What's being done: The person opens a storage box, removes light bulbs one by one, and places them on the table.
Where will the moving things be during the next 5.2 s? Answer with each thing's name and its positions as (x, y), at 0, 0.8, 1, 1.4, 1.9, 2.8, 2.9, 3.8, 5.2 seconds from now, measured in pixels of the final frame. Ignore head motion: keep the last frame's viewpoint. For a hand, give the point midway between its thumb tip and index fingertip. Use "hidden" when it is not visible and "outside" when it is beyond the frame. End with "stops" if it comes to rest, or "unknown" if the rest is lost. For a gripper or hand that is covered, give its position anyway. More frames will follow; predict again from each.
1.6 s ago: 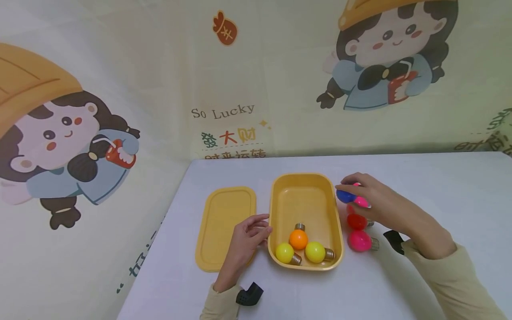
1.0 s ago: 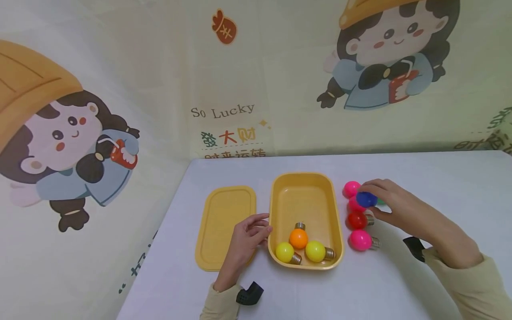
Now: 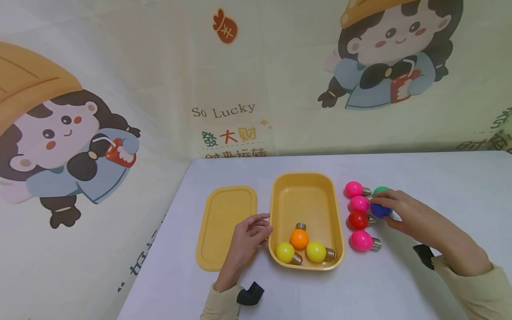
right hand: (381, 217) (381, 216) (380, 216) (378, 215) (362, 215) (322, 222) (317, 224) (297, 239) (295, 247)

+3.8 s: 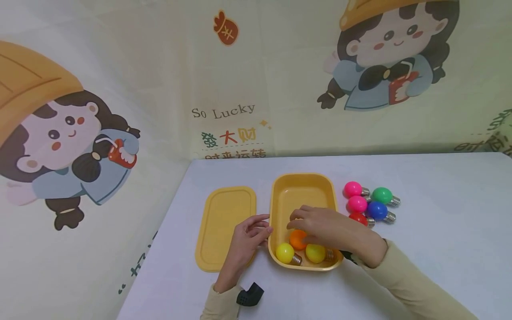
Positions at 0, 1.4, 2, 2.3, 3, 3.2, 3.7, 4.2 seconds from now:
orange light bulb: (298, 239) (297, 240) (304, 233) (311, 230) (342, 225) (353, 226) (377, 228) (386, 231)
right hand: (297, 239) (295, 248) (301, 242) (309, 237) (345, 234) (355, 235) (373, 239) (381, 240)

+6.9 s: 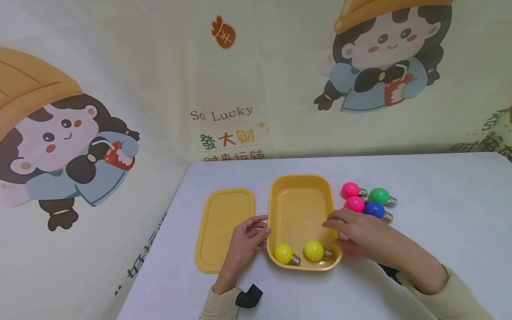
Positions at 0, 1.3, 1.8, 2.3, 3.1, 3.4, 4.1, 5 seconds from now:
yellow light bulb: (315, 251) (312, 247) (309, 245) (314, 240) (328, 231) (339, 227) (372, 218) (389, 210)
right hand: (333, 242) (311, 254) (309, 255) (315, 249) (332, 241) (343, 236) (375, 229) (392, 218)

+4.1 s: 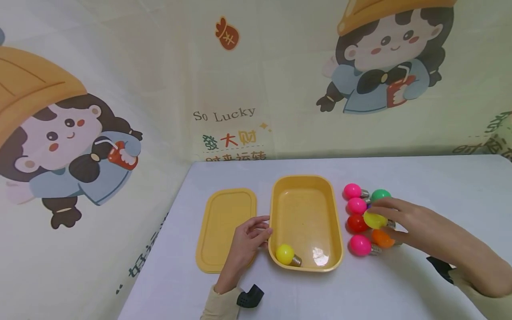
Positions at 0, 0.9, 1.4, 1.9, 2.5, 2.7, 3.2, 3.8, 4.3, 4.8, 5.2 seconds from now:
yellow light bulb: (376, 219) (392, 211) (398, 210) (400, 210) (398, 211) (397, 210) (402, 207) stops
right hand: (378, 230) (395, 220) (400, 217) (402, 218) (401, 218) (399, 217) (389, 217) (364, 222) (341, 230) (321, 244) (305, 252)

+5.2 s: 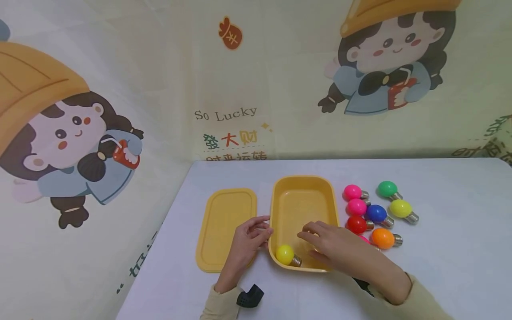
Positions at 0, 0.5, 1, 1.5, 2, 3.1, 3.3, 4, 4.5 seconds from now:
yellow light bulb: (286, 255) (286, 255) (284, 254) (283, 254) (283, 254) (303, 242) (309, 240) (356, 227) (389, 228)
right hand: (306, 252) (293, 257) (284, 258) (282, 260) (282, 261) (303, 251) (309, 249) (356, 237) (386, 239)

